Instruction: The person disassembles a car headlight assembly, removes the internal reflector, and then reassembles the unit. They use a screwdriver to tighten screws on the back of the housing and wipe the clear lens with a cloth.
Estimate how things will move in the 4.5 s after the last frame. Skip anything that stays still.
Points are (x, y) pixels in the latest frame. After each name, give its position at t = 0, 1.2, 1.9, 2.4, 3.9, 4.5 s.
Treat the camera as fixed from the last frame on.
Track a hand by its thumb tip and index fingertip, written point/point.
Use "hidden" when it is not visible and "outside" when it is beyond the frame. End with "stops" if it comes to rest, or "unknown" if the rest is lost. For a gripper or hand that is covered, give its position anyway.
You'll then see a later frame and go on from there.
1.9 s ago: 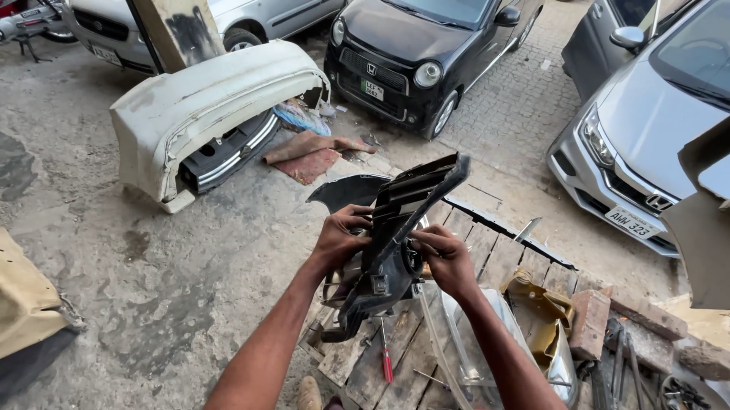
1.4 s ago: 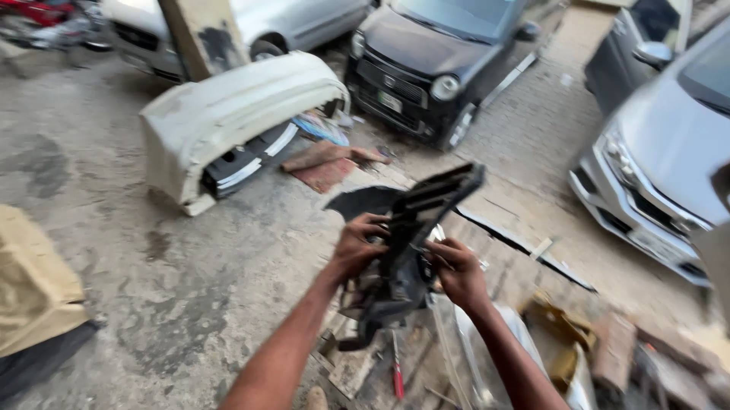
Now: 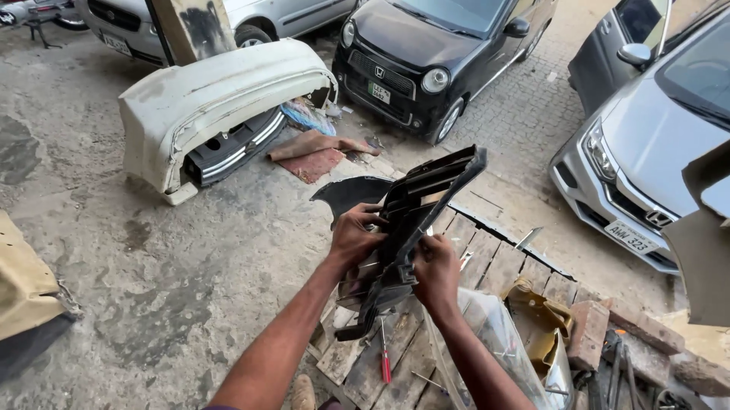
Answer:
right hand: (414, 245)/(409, 240) (421, 243)/(415, 243) (423, 250)/(416, 242) (429, 243)/(418, 229) (428, 247)/(418, 245) (423, 245)/(416, 237)

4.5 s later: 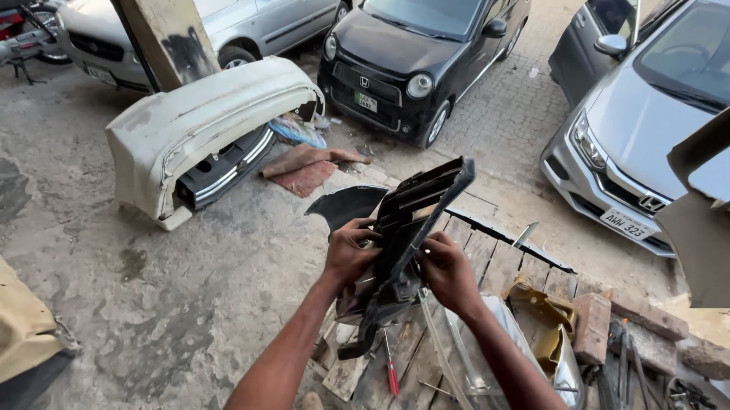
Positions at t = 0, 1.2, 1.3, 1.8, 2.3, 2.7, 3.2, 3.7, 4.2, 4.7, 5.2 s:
left hand: (381, 250)/(383, 237) (373, 246)/(375, 237) (375, 248)/(377, 238) (369, 248)/(372, 240) (376, 249)/(377, 239) (407, 239)/(398, 236) (381, 251)/(384, 240) (365, 246)/(370, 242) (374, 244)/(369, 238) (376, 253)/(379, 242) (378, 245)/(374, 236)
right hand: (414, 253)/(406, 245) (414, 252)/(407, 245) (425, 252)/(414, 238) (415, 253)/(402, 238) (419, 254)/(401, 243) (431, 263)/(425, 271) (421, 258)/(411, 248) (410, 250)/(395, 238) (402, 252)/(392, 235) (422, 255)/(408, 245) (406, 254)/(398, 239)

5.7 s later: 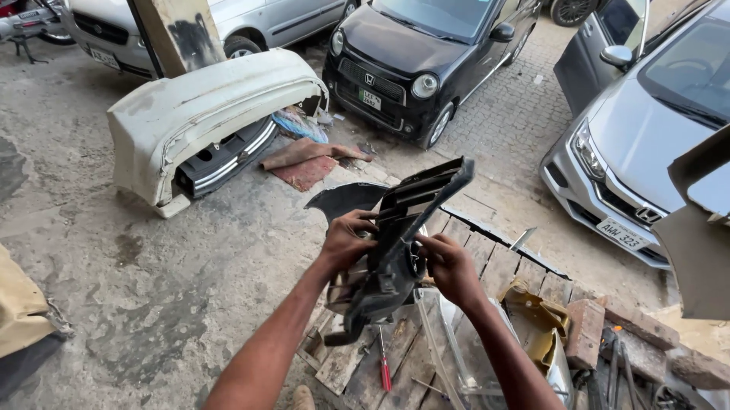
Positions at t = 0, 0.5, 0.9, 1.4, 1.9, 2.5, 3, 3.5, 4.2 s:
right hand: (426, 251)/(412, 233) (410, 251)/(398, 245) (430, 246)/(418, 234) (416, 252)/(399, 234) (406, 256)/(394, 243) (416, 255)/(400, 236) (425, 246)/(417, 233) (418, 249)/(404, 236) (423, 252)/(413, 253)

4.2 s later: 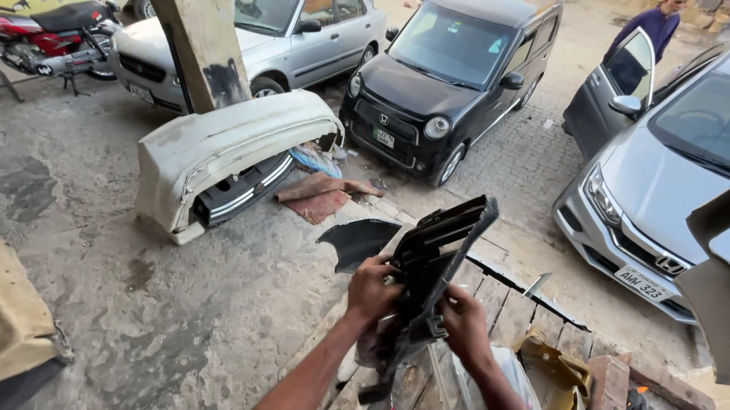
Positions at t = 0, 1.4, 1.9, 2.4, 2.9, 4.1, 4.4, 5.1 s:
right hand: (436, 297)/(426, 298) (431, 304)/(421, 300) (436, 304)/(419, 286) (444, 299)/(433, 287) (441, 309)/(424, 295) (456, 303)/(443, 290) (448, 294)/(436, 279) (437, 304)/(428, 300)

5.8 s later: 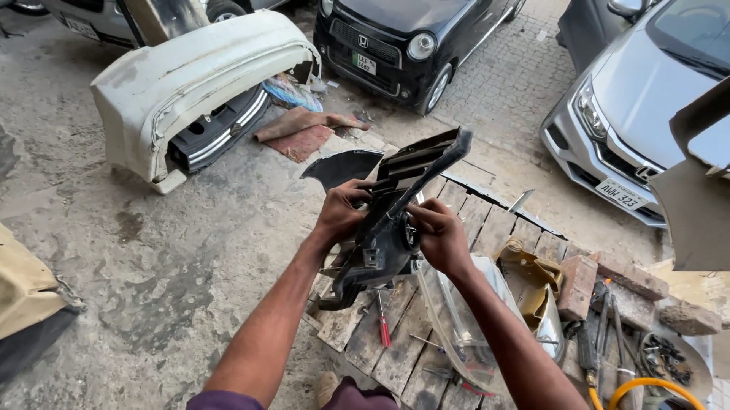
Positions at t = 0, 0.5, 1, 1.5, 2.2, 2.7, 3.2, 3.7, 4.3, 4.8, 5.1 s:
right hand: (413, 220)/(403, 205) (414, 221)/(405, 204) (412, 225)/(405, 221) (422, 221)/(407, 213) (418, 214)/(414, 213) (422, 221)/(405, 213) (417, 229)/(407, 223) (434, 233)/(418, 220) (408, 232)/(407, 229) (416, 231)/(403, 220) (408, 235)/(397, 227)

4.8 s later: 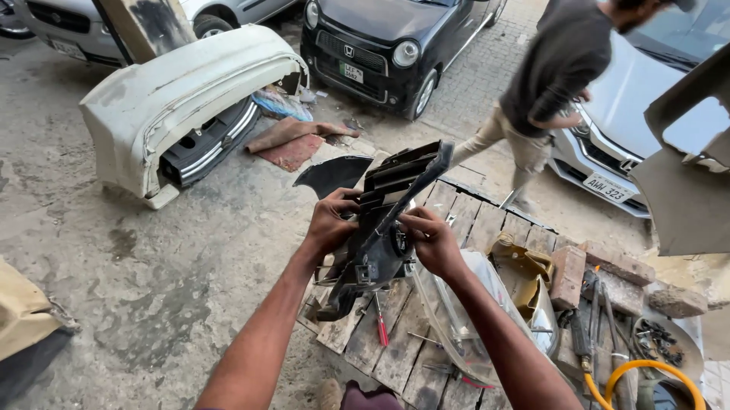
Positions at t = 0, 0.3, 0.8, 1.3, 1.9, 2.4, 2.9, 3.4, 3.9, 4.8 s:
right hand: (406, 228)/(393, 217) (398, 232)/(387, 225) (406, 228)/(396, 217) (418, 229)/(411, 213) (392, 228)/(380, 220) (415, 226)/(397, 224) (405, 230)/(393, 227) (411, 226)/(395, 215) (426, 227)/(410, 211) (407, 225)/(393, 211)

